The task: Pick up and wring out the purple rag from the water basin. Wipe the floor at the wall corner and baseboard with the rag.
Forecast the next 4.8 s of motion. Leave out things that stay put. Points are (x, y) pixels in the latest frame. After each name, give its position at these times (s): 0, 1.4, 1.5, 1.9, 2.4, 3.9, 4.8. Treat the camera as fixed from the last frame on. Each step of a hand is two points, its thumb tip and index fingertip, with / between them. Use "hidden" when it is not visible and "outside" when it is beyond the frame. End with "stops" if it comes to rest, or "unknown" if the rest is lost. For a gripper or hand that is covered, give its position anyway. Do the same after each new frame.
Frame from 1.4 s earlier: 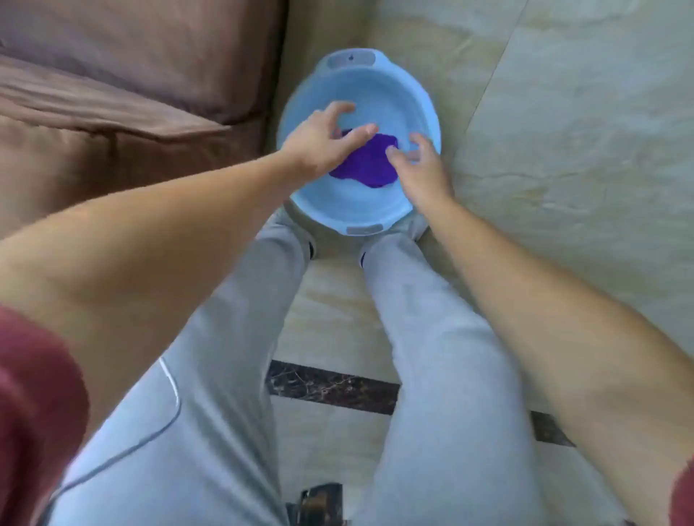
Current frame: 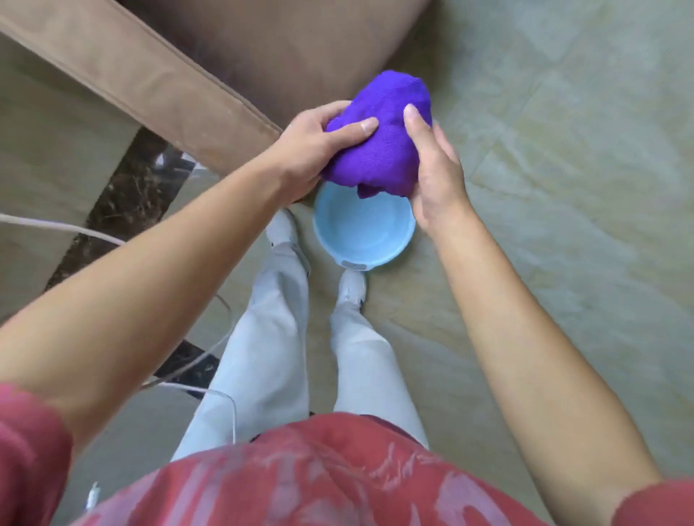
purple rag: (380, 136) outside outside (27, 86) (40, 57) outside outside
left hand: (375, 126)/(376, 123) outside outside (5, 110)/(1, 111) (41, 157)/(16, 154) (45, 238)/(19, 242) (52, 275)/(11, 278)
right hand: (400, 114)/(392, 116) outside outside (8, 65)/(8, 45) (47, 79)/(37, 58) outside outside

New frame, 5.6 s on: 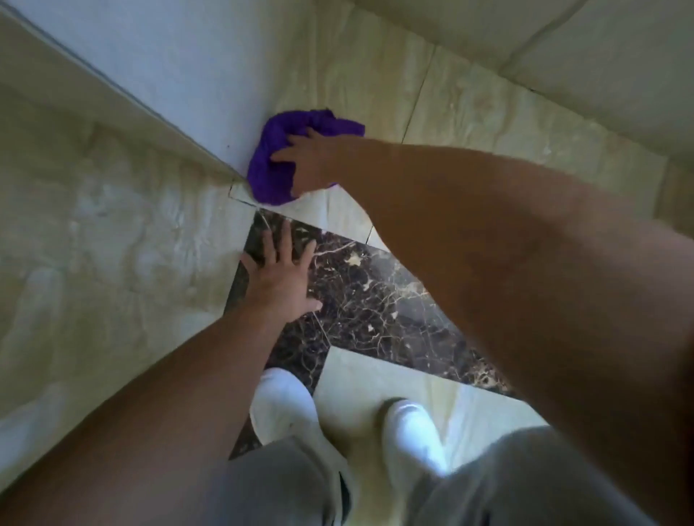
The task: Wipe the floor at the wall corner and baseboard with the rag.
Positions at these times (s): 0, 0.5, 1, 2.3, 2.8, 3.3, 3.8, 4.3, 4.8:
purple rag: (295, 150) (308, 106) (274, 198) (49, 148) outside outside outside outside (22, 129)
left hand: (322, 302)/(311, 234) (240, 310)/(219, 255) (160, 308)/(155, 266) outside outside outside outside outside outside
right hand: (292, 188)/(277, 158) (310, 141)/(286, 115) (258, 236)/(254, 196) (51, 178)/(28, 151) outside outside outside outside (73, 174)/(41, 148)

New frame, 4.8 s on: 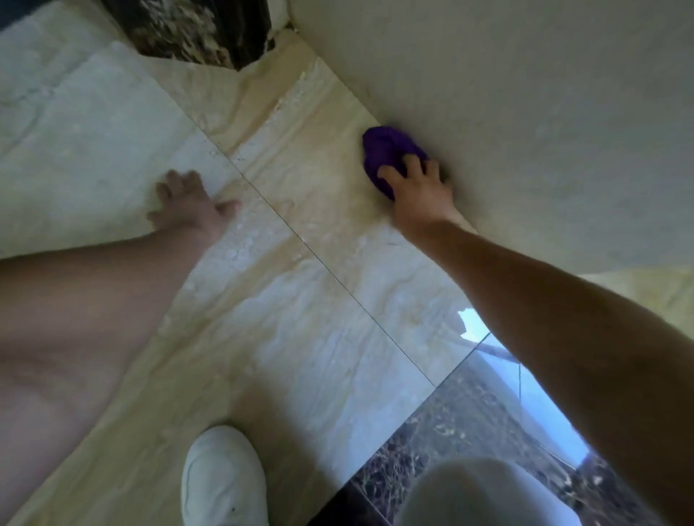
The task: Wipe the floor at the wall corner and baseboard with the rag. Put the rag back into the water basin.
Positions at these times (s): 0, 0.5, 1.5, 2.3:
purple rag: (395, 158) (535, 330) hidden hidden
left hand: (240, 204)/(190, 174) (379, 311)/(349, 273) unknown
right hand: (400, 205)/(387, 175) (534, 318)/(511, 303) unknown

